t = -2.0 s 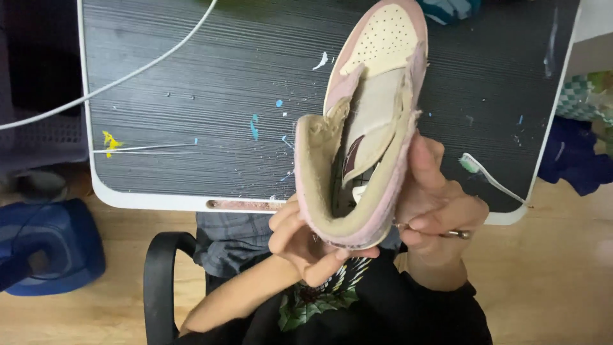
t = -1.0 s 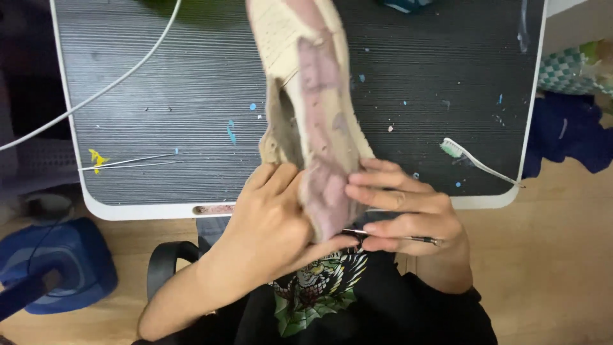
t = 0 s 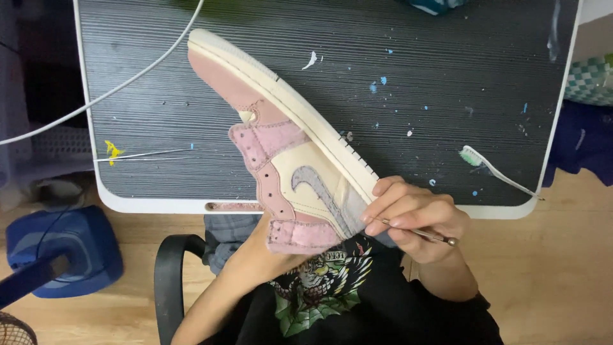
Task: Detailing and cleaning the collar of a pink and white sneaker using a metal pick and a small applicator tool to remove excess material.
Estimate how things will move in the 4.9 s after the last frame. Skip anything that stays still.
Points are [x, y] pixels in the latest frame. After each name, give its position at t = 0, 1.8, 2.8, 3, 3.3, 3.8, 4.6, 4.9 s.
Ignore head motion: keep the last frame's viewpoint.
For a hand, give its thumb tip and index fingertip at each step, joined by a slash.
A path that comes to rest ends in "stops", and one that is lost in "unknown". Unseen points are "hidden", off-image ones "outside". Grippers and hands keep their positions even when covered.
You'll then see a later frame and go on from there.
pink and white sneaker: [292, 153] [261, 262] [344, 243] [343, 241] [340, 235] stops
metal pick: [420, 232] [507, 265] [387, 250] [379, 237] [380, 244] [370, 235] [382, 246] [376, 246]
left hand: [331, 245]/[333, 210] [246, 263]/[260, 247] [338, 248]/[342, 265] [339, 240]/[335, 260] [338, 234]/[330, 259] [342, 232]/[329, 255] [347, 231]/[331, 257] [349, 231]/[330, 257]
right hand: [391, 232]/[394, 227] [505, 221]/[505, 209] [390, 252]/[390, 259] [402, 248]/[387, 255] [367, 244]/[378, 259] [370, 245]/[372, 249] [370, 248]/[377, 258] [380, 254]/[372, 255]

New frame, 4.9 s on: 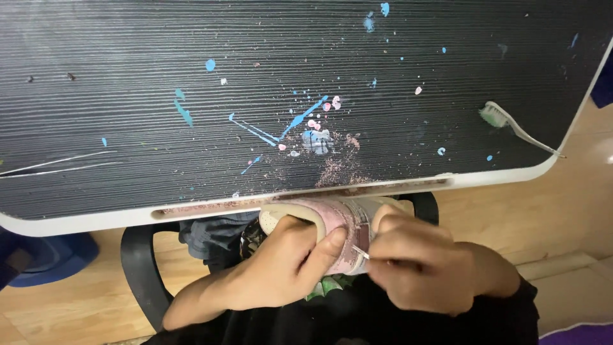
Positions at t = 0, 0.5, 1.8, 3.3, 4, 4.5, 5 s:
metal pick: [378, 260] [381, 259] [397, 260] [391, 263] [392, 266] [392, 258] [387, 259]
right hand: [384, 275]/[372, 269] [389, 265]/[380, 267] [382, 270]/[390, 275] [376, 261]/[387, 271] [376, 266]/[386, 274] [403, 268]/[397, 268] [375, 266]/[386, 261]

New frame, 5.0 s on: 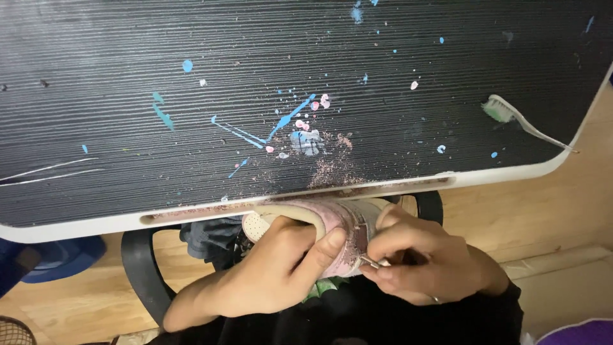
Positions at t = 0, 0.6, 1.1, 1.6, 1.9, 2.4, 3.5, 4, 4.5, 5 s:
metal pick: [381, 265] [383, 273] [386, 273] [395, 260] [391, 256] [392, 263] [388, 270] [394, 260] [393, 253] [393, 249]
right hand: [369, 271]/[379, 268] [362, 268]/[395, 283] [359, 268]/[388, 282] [375, 258]/[387, 270] [367, 256]/[390, 272] [360, 264]/[378, 277] [366, 266]/[389, 272] [364, 258]/[384, 278] [365, 250]/[387, 264] [365, 251]/[382, 266]

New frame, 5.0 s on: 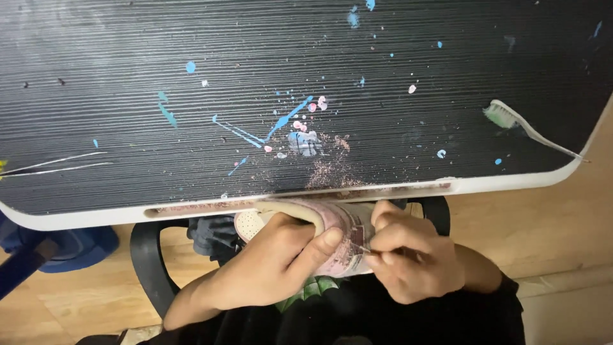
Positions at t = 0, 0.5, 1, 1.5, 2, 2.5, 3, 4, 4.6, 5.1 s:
pink and white sneaker: [326, 234] [325, 234] [326, 235] [327, 234] [326, 236] [325, 242] [323, 248] [323, 246] stops
metal pick: [388, 253] [386, 253] [389, 257] [388, 266] [385, 278] [387, 276] [391, 269] [388, 274] [393, 269] [394, 263]
left hand: [337, 237]/[308, 265] [336, 237]/[303, 268] [335, 234]/[306, 265] [335, 232]/[304, 266] [335, 232]/[303, 264] [332, 224]/[312, 257] [330, 220]/[311, 258] [331, 224]/[317, 262] [332, 224]/[310, 260] [337, 226]/[313, 260]
right hand: [361, 254]/[376, 269] [360, 254]/[394, 275] [368, 259]/[381, 272] [370, 268]/[375, 280] [363, 270]/[372, 278] [365, 266]/[383, 283] [363, 257]/[382, 276] [362, 262]/[381, 285] [368, 260]/[386, 277] [371, 258]/[389, 273]

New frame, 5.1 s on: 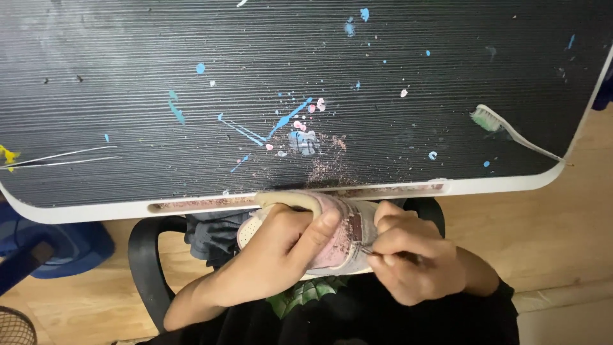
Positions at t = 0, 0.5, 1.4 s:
metal pick: [389, 255] [389, 253] [386, 267]

